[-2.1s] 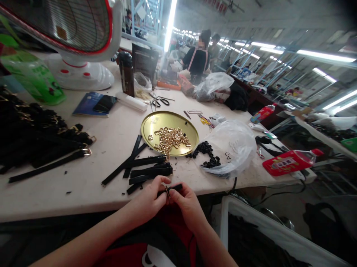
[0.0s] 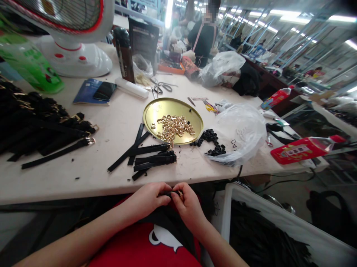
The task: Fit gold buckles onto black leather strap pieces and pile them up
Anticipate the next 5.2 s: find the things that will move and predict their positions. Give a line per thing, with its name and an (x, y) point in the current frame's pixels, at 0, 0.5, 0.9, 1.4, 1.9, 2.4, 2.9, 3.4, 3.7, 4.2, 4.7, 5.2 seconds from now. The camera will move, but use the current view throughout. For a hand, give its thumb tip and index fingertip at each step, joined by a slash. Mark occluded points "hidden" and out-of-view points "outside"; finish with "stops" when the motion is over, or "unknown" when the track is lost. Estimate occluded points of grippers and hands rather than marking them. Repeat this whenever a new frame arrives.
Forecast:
black leather strap with gold buckle: (169, 194) (171, 194) (162, 169) (152, 145) hidden hidden hidden hidden hidden hidden hidden hidden
black leather strap: (129, 152) (129, 152) (129, 152) (123, 148) (159, 157) (166, 176) (173, 168) (171, 164) (170, 167) (171, 169) (166, 156) (159, 149)
small black keeper loop: hidden hidden hidden hidden (199, 139) (194, 143) (195, 156) (182, 157) (179, 161) (174, 167) hidden hidden
left hand: (168, 200)/(174, 194) (170, 199)/(172, 199) (163, 170)/(166, 164) (136, 138)/(133, 139) (163, 152)/(165, 154) (175, 173)/(179, 167) (180, 170)/(180, 172) (176, 164)/(175, 170) (171, 167)/(173, 174) (171, 169)/(170, 177) (169, 159)/(171, 157) (167, 150)/(163, 156)
right hand: (175, 193)/(175, 192) (175, 196)/(175, 194) (169, 169)/(168, 166) (177, 147)/(178, 141) (202, 140)/(201, 138) (198, 142)/(197, 142) (197, 154)/(196, 157) (184, 158)/(185, 161) (180, 162)/(180, 159) (176, 168)/(178, 166) (180, 148)/(180, 147) (189, 132)/(187, 131)

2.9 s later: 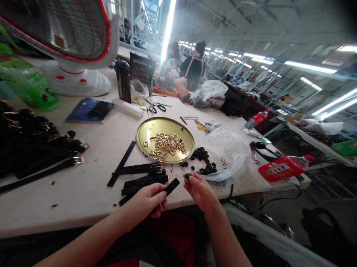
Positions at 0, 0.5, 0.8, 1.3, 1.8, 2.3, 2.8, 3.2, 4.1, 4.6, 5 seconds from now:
black leather strap: (165, 192) (163, 186) (161, 190) (162, 192) (157, 177) (151, 171) (150, 182) (154, 196) (159, 199) (158, 205) (159, 209)
gold buckle: hidden hidden hidden hidden hidden (180, 147) (160, 180) (160, 202) (170, 192) (157, 205) (158, 209)
small black keeper loop: (187, 177) (174, 179) (171, 183) (166, 190) hidden hidden hidden hidden hidden hidden hidden
left hand: (171, 194)/(171, 196) (167, 187)/(166, 194) (163, 191)/(164, 197) (162, 193)/(161, 201) (161, 181)/(163, 179) (159, 173)/(155, 178) (162, 183)/(159, 185) (163, 204)/(159, 202) (160, 201)/(155, 213) (161, 210)/(158, 215) (161, 214)/(159, 219)
right hand: (189, 175)/(188, 178) (176, 181)/(177, 183) (172, 184)/(172, 181) (167, 192)/(170, 189) (172, 169)/(172, 167) (182, 152)/(180, 150) (163, 190)/(159, 188) (162, 204)/(162, 200) (172, 193)/(173, 189) (161, 207)/(161, 206) (163, 208)/(162, 207)

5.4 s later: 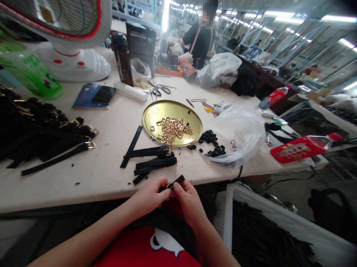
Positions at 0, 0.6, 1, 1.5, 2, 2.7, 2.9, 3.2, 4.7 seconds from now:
black leather strap: (170, 186) (170, 183) (172, 181) (177, 172) (176, 170) (174, 172) (171, 177) (172, 177) (172, 187)
gold buckle: (168, 187) (168, 183) (170, 181) (173, 171) hidden hidden hidden hidden hidden
small black keeper loop: hidden hidden hidden hidden hidden (186, 168) (181, 175) (182, 174) (174, 187)
left hand: (172, 191)/(170, 195) (170, 187)/(166, 193) (172, 185)/(168, 191) (181, 176)/(171, 178) (182, 173)/(178, 179) (180, 172)/(176, 180) (176, 177)/(172, 182) (175, 178)/(173, 182) (173, 189)/(170, 197)
right hand: (175, 185)/(172, 184) (172, 183)/(172, 185) (175, 181)/(177, 182) (184, 174)/(178, 174) (202, 156)/(197, 158) (189, 163)/(189, 171) (186, 170)/(185, 176) (186, 171)/(185, 175) (177, 185)/(177, 186)

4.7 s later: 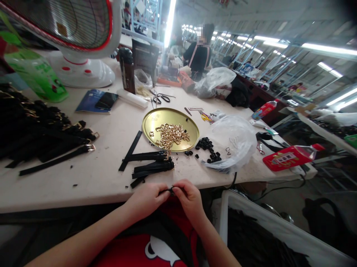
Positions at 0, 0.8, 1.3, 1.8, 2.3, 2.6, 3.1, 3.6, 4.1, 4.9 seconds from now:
black leather strap: (169, 191) (171, 188) (170, 185) (166, 197) (166, 201) (164, 204) (167, 201) (166, 205) (166, 191) hidden
gold buckle: hidden hidden (167, 185) (172, 197) (179, 197) (176, 201) (180, 200) (176, 204) (174, 189) hidden
left hand: (170, 192)/(167, 200) (169, 188)/(168, 197) (168, 185)/(168, 178) (169, 199)/(167, 200) (167, 207)/(167, 205) (161, 210)/(162, 208) (165, 206)/(167, 207) (164, 208)/(166, 209) (167, 193)/(168, 193) (155, 163)/(157, 158)
right hand: (174, 188)/(174, 189) (176, 185)/(175, 185) (176, 183)/(172, 184) (174, 199)/(171, 200) (173, 198)/(177, 193) (171, 201)/(170, 200) (172, 200)/(173, 200) (170, 203)/(170, 201) (172, 191)/(171, 189) (167, 176)/(171, 169)

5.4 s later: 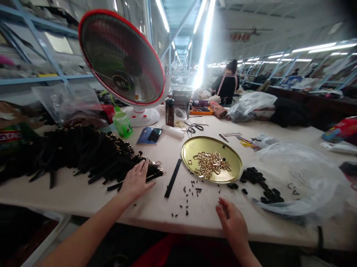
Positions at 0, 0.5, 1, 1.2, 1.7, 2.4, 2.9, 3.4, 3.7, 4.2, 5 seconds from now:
black leather strap: (173, 178) (173, 178) (180, 187) (198, 198) (213, 214) (217, 214) (217, 220) (214, 216) (214, 222) (205, 194) (204, 188)
gold buckle: hidden hidden hidden hidden hidden hidden hidden hidden hidden (229, 165) (216, 195)
small black keeper loop: hidden hidden hidden (246, 184) (249, 187) (232, 207) (228, 216) (225, 212) (222, 220) hidden hidden
left hand: (154, 178)/(153, 162) (170, 171)/(168, 165) (192, 178)/(186, 181) (212, 191)/(204, 193) (224, 208)/(221, 209) (221, 216)/(217, 225) (220, 219)/(217, 229) (216, 213)/(215, 223) (219, 216)/(219, 225) (209, 189)/(206, 199) (216, 188)/(212, 193)
right hand: (218, 207)/(220, 201) (220, 205)/(218, 201) (267, 190)/(265, 187) (250, 185)/(248, 184) (250, 189)/(247, 186) (234, 211)/(233, 207) (229, 218)/(228, 215) (228, 214)/(224, 212) (222, 219)/(223, 222) (227, 168)/(225, 169) (218, 190)/(216, 196)

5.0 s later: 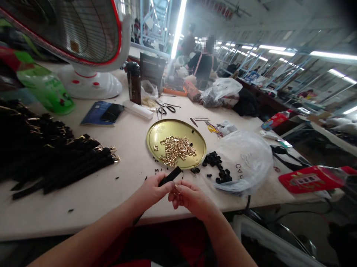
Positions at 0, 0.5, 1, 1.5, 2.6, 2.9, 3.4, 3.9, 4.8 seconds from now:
black leather strap: (165, 182) (163, 196) (165, 200) (171, 205) (179, 209) (179, 213) (179, 213) (181, 218) (179, 217)
gold buckle: (175, 191) (173, 204) (177, 206) (185, 197) (176, 213) (177, 216) (175, 217) (180, 223) (176, 220)
left hand: (175, 183)/(172, 188) (171, 198)/(169, 203) (173, 203)/(168, 207) (172, 205)/(172, 213) (178, 216)/(173, 226) (180, 219)/(175, 228) (180, 219)/(174, 227) (181, 224)/(177, 233) (176, 219)/(176, 228)
right hand: (178, 186)/(175, 192) (172, 216)/(172, 201) (174, 215)/(173, 199) (186, 200)/(186, 195) (181, 211)/(180, 214) (182, 212)/(182, 219) (180, 215)/(182, 218) (186, 218)/(185, 223) (186, 212)/(185, 222)

